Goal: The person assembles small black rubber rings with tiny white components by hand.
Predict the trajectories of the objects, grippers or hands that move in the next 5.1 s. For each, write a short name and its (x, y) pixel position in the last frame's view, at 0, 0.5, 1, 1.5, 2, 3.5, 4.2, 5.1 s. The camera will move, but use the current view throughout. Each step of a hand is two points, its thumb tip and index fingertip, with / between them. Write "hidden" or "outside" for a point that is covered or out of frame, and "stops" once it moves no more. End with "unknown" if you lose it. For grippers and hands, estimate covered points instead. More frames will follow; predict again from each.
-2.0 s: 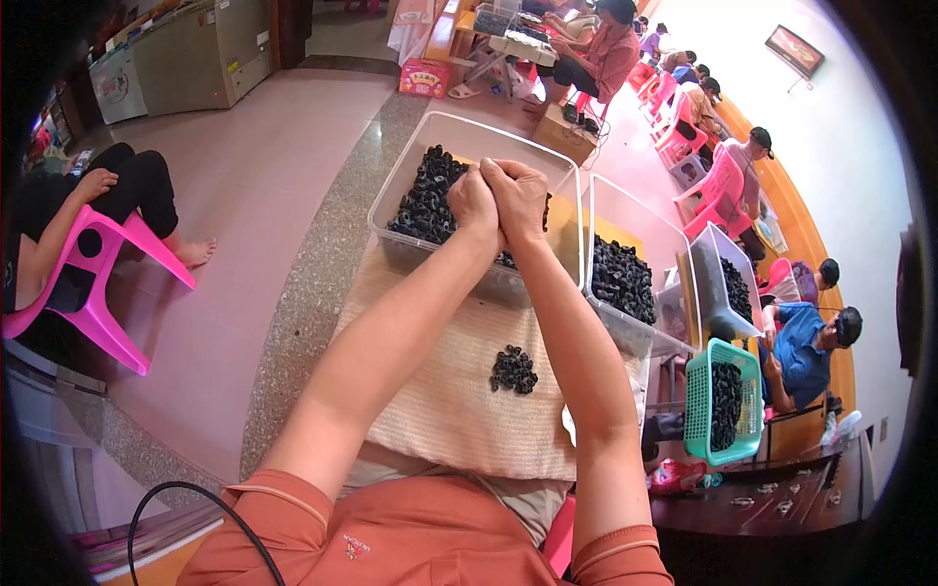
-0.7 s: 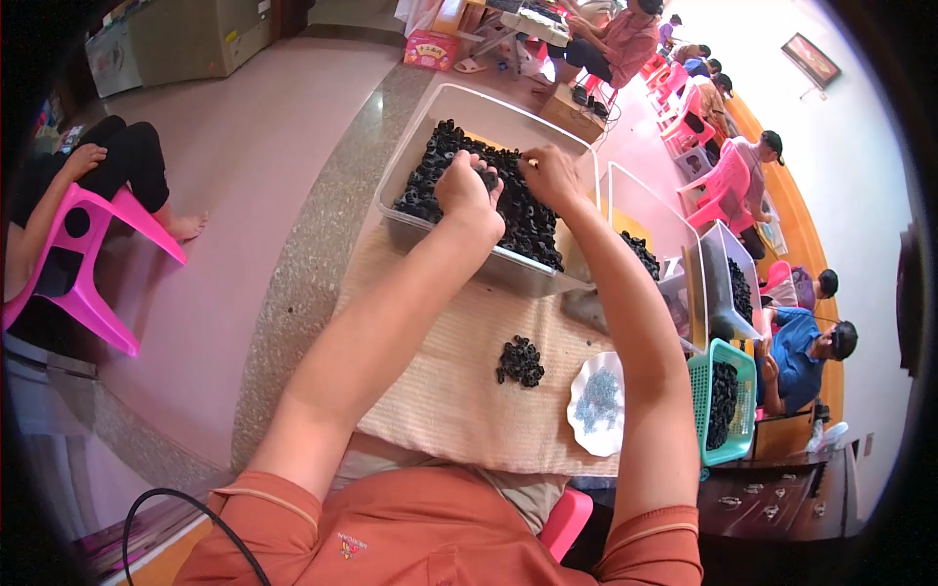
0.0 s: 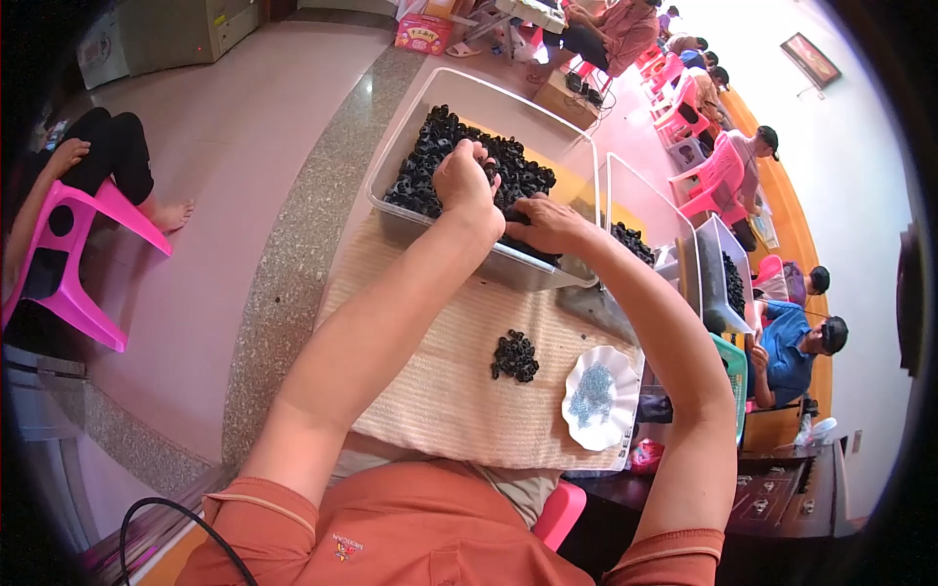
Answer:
handful of black oval rings: (490, 171) (489, 171) (490, 170) (488, 170) (519, 162) hidden (445, 373) (425, 353)
left hand: (467, 140)/(476, 144) (466, 137)/(475, 140) (455, 139)/(485, 139) (464, 133)/(484, 138) (488, 128)/(512, 127) (435, 300)/(440, 294) (426, 292)/(428, 287) (427, 296)/(436, 293)
right hand: (501, 229)/(514, 213) (497, 216)/(504, 221) (473, 138)/(479, 137) (486, 148)/(487, 143) (495, 140)/(499, 129) (444, 297)/(442, 289) (433, 327)/(436, 313) (512, 162)/(528, 162)

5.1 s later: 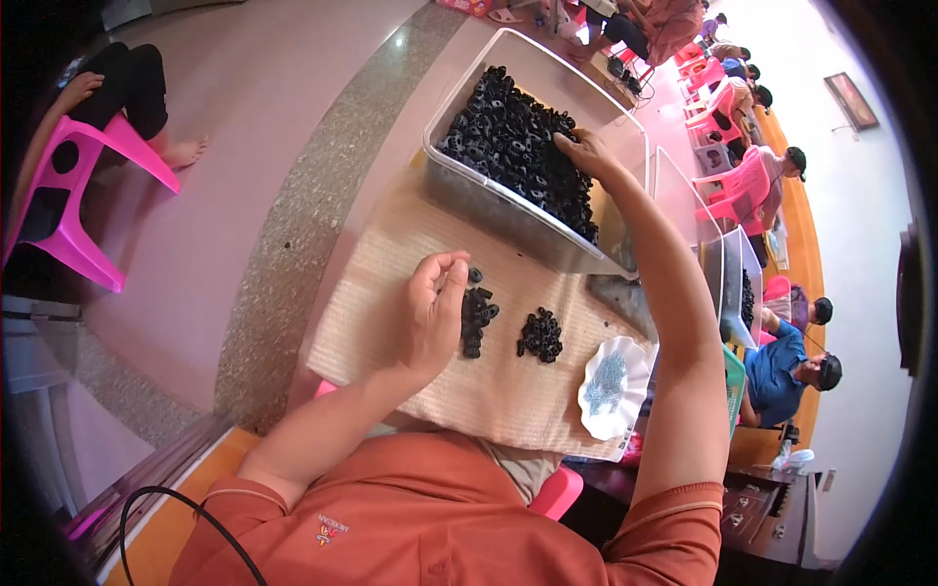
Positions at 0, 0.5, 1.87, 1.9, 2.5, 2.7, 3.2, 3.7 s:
handful of black oval rings: hidden (536, 153) (452, 294) (453, 294) hidden hidden hidden hidden
left hand: (461, 259)/(468, 258) (463, 265)/(469, 266) (423, 231)/(444, 239) (420, 230)/(444, 238) (423, 228)/(446, 238) (433, 229)/(453, 243) (451, 237)/(458, 245) (477, 277)/(474, 266)
right hand: (552, 134)/(565, 136) (524, 145)/(538, 143) (456, 287)/(482, 292) (453, 290)/(478, 295) (442, 301)/(453, 293) (442, 307)/(453, 297) (457, 321)/(461, 304) (515, 340)/(523, 334)

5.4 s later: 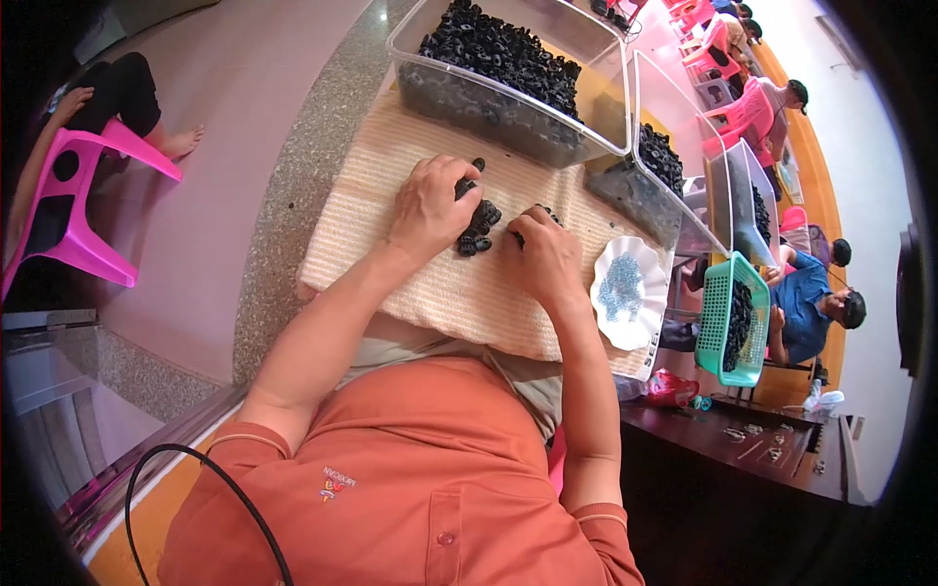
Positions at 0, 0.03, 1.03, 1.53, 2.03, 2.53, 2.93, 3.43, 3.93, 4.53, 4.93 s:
left hand: (475, 190)/(469, 177) (475, 190)/(469, 177) (474, 210)/(473, 194) (471, 209)/(472, 194) (469, 209)/(473, 197) (472, 204)/(470, 192) (469, 192)/(469, 185) (464, 184)/(466, 173) (467, 185)/(467, 175) stops
right hand: (509, 236)/(512, 234) (512, 237)/(514, 235) (505, 233)/(505, 224) (500, 250)/(499, 240) (506, 248)/(493, 228) (495, 242)/(494, 232) (486, 236)/(493, 233) (492, 215)/(492, 201) (483, 211)/(481, 199) (545, 216)/(546, 209) (540, 229)/(544, 220)

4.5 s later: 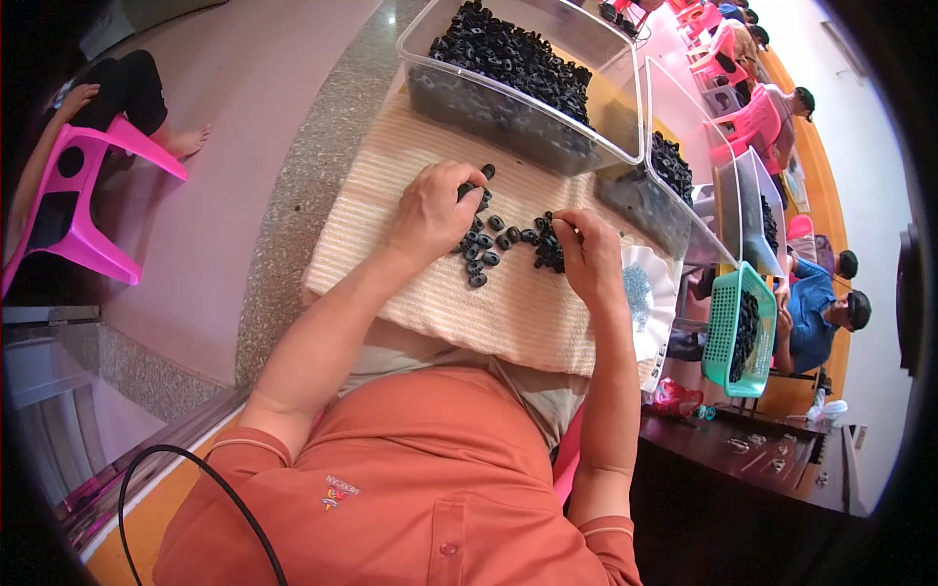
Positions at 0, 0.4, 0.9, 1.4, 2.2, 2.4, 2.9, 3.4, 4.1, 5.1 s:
left hand: (477, 191)/(474, 182) (482, 195)/(477, 185) (485, 200)/(477, 186) (484, 199)/(478, 186) (482, 197)/(476, 184) (488, 212)/(488, 201) (472, 278)/(472, 278) (478, 281)/(493, 272) (490, 297)/(509, 293) (495, 305)/(508, 302)
right hand: (556, 225)/(557, 218) (551, 238)/(555, 229) (531, 245)/(532, 231) (531, 247)/(531, 231) (491, 278)/(503, 267) (508, 301)/(518, 293) (520, 321)/(526, 314) (605, 336)/(619, 327) (617, 338)/(629, 325) (619, 333)/(625, 321)

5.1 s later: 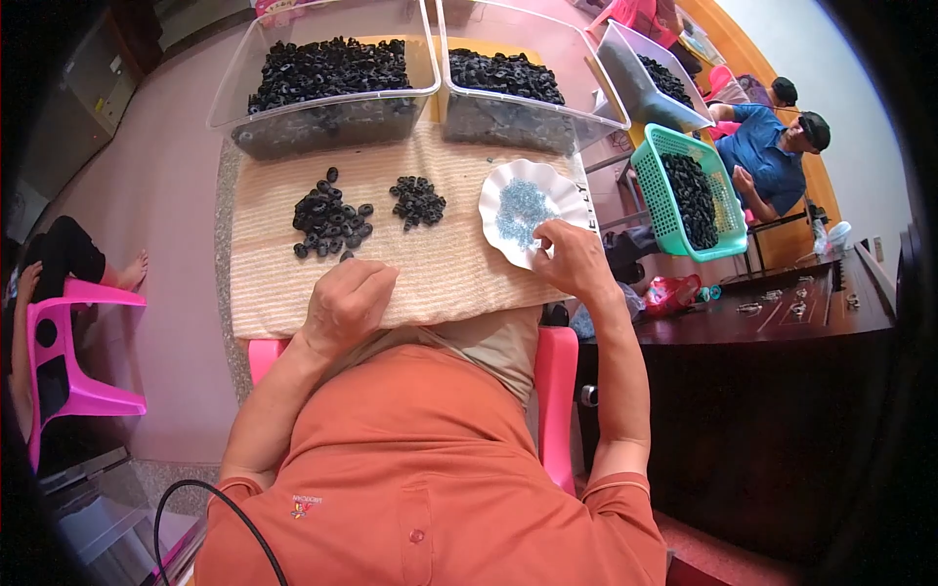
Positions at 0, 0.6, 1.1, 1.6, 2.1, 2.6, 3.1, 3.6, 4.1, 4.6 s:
tiny translucent bead: hidden hidden hidden (507, 248) (438, 273) (430, 269) hidden hidden hidden hidden
left hand: (385, 281)/(391, 273) (402, 291)/(405, 281) (421, 277)/(422, 263) (429, 279)/(429, 272) (421, 264)/(423, 256) (415, 265)/(416, 258) (413, 270)/(410, 265) stops
right hand: (538, 252)/(540, 238) (545, 252)/(548, 244) (543, 239)/(546, 228) (502, 257)/(507, 249) (439, 281)/(446, 271) (428, 279)/(432, 270) (433, 276)/(428, 262) (439, 237)/(420, 223) (429, 225)/(427, 220) (430, 242)/(429, 231)

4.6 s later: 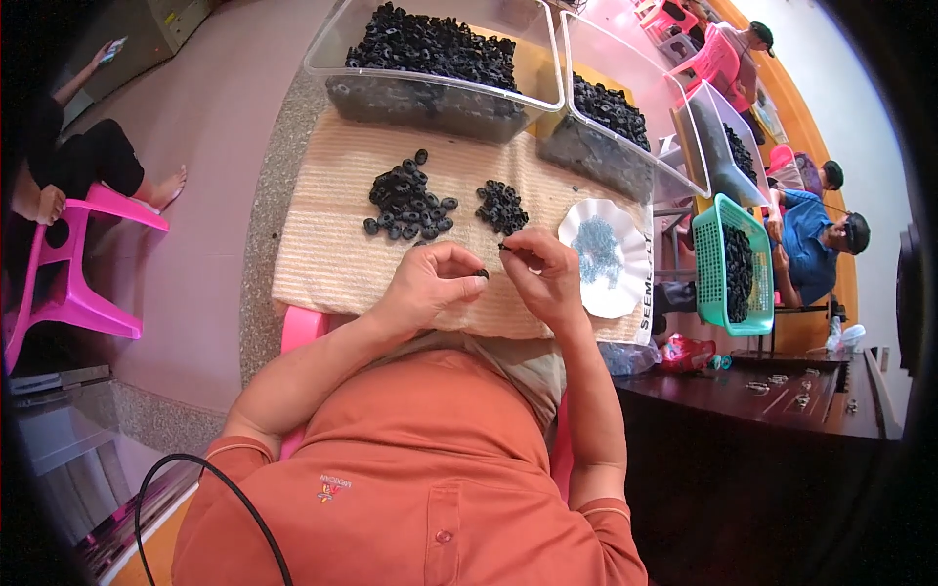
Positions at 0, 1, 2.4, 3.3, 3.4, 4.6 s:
black oval rubber piece: (482, 274) (482, 276) (483, 292) (484, 297) (484, 297) (485, 281)
small black ring: (503, 248) (491, 275) (490, 293) (492, 298) (493, 298) (499, 286)
left hand: (483, 284)/(481, 271) (482, 286)/(485, 276) (481, 300)/(474, 291) unknown
right hand: (504, 255)/(507, 244) (494, 284)/(499, 273) (494, 302)/(496, 290) (497, 306)/(499, 299) (497, 306)/(499, 299) (501, 294)/(504, 288)

